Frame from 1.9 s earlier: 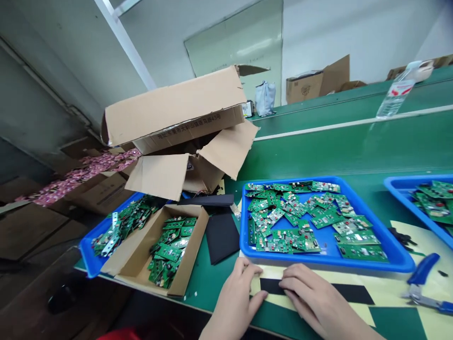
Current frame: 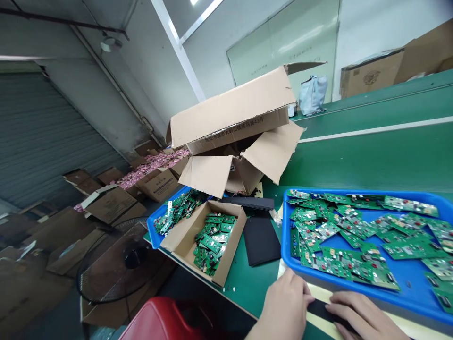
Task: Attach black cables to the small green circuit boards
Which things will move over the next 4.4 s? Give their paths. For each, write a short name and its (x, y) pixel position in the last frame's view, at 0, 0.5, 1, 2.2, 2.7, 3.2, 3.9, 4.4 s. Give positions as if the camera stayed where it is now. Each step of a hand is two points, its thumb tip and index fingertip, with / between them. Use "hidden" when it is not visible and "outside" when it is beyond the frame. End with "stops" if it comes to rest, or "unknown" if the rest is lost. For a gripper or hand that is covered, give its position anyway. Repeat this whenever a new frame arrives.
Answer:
thin black strip: hidden hidden hidden hidden hidden hidden outside (448, 246)
small green circuit board: hidden hidden hidden hidden hidden hidden (407, 234) (385, 252)
yellow backing sheet with black strips: (347, 323) (345, 320) (375, 331) (353, 306) (345, 309) (364, 311) (368, 310) (368, 310)
left hand: (309, 300)/(310, 300) (304, 307)/(306, 293) (299, 298)/(305, 301) (324, 320)/(320, 284) (310, 297)/(304, 270) (336, 274)/(344, 265) (425, 239)/(414, 226) (407, 255)/(398, 250)

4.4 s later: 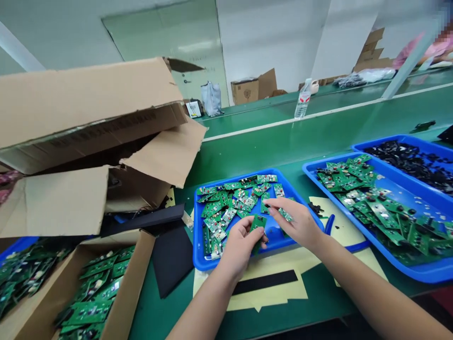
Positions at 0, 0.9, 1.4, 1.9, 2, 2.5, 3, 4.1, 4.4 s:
thin black strip: (279, 211) (265, 225) (264, 226) (263, 226) (265, 225) (276, 223) (258, 210) (270, 226) (271, 229)
small green circuit board: (258, 230) (259, 244) (261, 246) (259, 246) (259, 246) (262, 248) (252, 240) (264, 236) (263, 237)
left hand: (266, 227)/(264, 224) (262, 227)/(272, 226) (265, 228)/(274, 230) (262, 225)/(274, 232) (262, 225)/(272, 230) (264, 228)/(276, 247) (251, 224)/(268, 229) (273, 244)/(272, 225) (272, 245)/(273, 231)
right hand: (273, 210)/(263, 206) (271, 232)/(254, 212) (271, 231)/(253, 214) (269, 229)/(255, 211) (270, 227)/(256, 211) (272, 222)/(259, 212) (294, 210)/(290, 197) (272, 227)/(273, 230) (273, 231)/(273, 233)

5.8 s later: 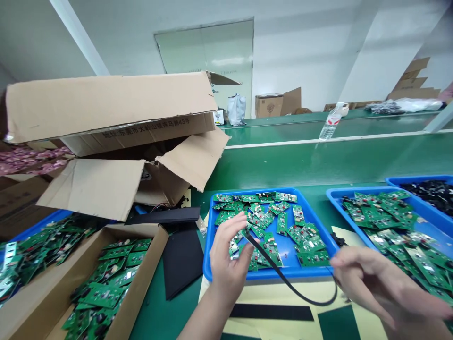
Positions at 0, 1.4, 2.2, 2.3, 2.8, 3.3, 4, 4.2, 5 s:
thin black strip: (292, 288) (299, 278) (308, 285) (298, 262) (291, 250) (305, 235) (289, 231) (302, 231) (312, 241)
small green circuit board: (241, 236) (273, 252) (287, 267) (287, 267) (278, 258) (275, 263) (282, 250) (282, 255) (266, 245)
left hand: (250, 241)/(247, 224) (281, 259)/(279, 242) (300, 279)/(298, 269) (297, 276)/(300, 269) (281, 248)/(291, 274) (278, 248)/(284, 278) (283, 261)/(293, 239) (289, 269)/(296, 243) (274, 250)/(276, 234)
right hand: (431, 320)/(319, 277) (292, 271)/(300, 290) (291, 258)/(294, 275) (293, 258)/(291, 269) (291, 254)/(287, 264) (294, 250)/(285, 246) (294, 246)/(290, 248) (296, 245)/(300, 257) (297, 271)/(284, 245)

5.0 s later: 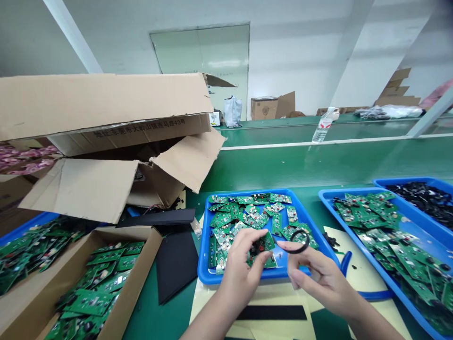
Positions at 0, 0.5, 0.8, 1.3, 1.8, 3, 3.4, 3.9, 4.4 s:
thin black strip: (306, 242) (325, 275) (283, 293) (281, 292) (302, 291) (332, 294) (336, 312) (267, 215) (258, 218)
small green circuit board: (261, 246) (264, 255) (249, 251) (264, 253) (281, 259) (285, 262) (279, 257) (283, 269) (283, 269)
left hand: (269, 251)/(271, 235) (271, 261)/(279, 252) (257, 252)/(259, 241) (266, 257)/(278, 254) (276, 262)/(282, 250) (287, 275)/(294, 248) (280, 265)/(285, 238) (289, 265)/(283, 240) (292, 265)/(276, 240)
right hand: (292, 271)/(279, 246) (334, 245)/(296, 252) (382, 224)/(357, 236) (288, 282)/(281, 291) (288, 270)/(298, 281) (286, 261)/(294, 276) (288, 253)/(296, 269) (287, 248)/(293, 226) (285, 248)/(285, 231)

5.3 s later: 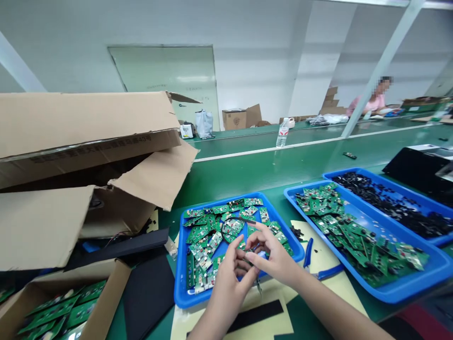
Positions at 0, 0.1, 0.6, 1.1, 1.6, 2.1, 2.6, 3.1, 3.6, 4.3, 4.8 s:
thin black strip: (230, 219) (233, 216) (302, 173) (312, 188) (247, 212) (249, 216) (250, 203) (246, 212) (244, 215) (246, 269) (245, 290)
small green circuit board: (253, 269) (253, 266) (323, 207) hidden hidden hidden hidden hidden hidden hidden hidden
small green circuit board: hidden hidden hidden hidden hidden (199, 243) (221, 254) (244, 258) (250, 279) (235, 260) (233, 261)
left hand: (257, 263)/(245, 238) (257, 262)/(244, 237) (213, 244)/(202, 231) (213, 257)/(210, 239) (204, 250)/(204, 236) (201, 241)/(201, 226) (230, 251)/(230, 234) (247, 264)/(246, 243) (264, 292)/(259, 291) (253, 266)/(247, 260) (252, 266)/(246, 267)
right hand: (248, 254)/(247, 229) (249, 249)/(248, 225) (308, 205)/(313, 185) (313, 211)/(319, 197) (259, 232)/(254, 222) (262, 239)/(256, 226) (258, 238)/(257, 215) (258, 244)/(257, 222) (263, 240)/(260, 226) (259, 253)/(257, 262) (257, 253)/(249, 257)

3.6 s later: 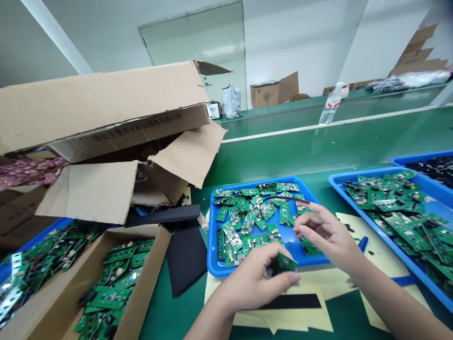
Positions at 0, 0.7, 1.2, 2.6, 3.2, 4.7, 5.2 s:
thin black strip: (277, 197) (278, 253) (275, 272) (278, 263) (285, 247) stops
small green circuit board: (285, 264) (266, 242) (265, 243) (257, 238) (264, 239) (276, 252) (277, 252)
left hand: (302, 282)/(294, 279) (288, 253)/(280, 245) (287, 253)/(280, 251) (280, 241)/(268, 240) (285, 241)/(277, 234) (291, 242)/(294, 242) (292, 242)/(294, 242)
right hand: (300, 227)/(298, 211) (295, 239)/(291, 248) (291, 238)/(281, 241) (285, 238)/(277, 238) (296, 228)/(297, 237) (290, 247)/(297, 261) (290, 246)/(295, 260)

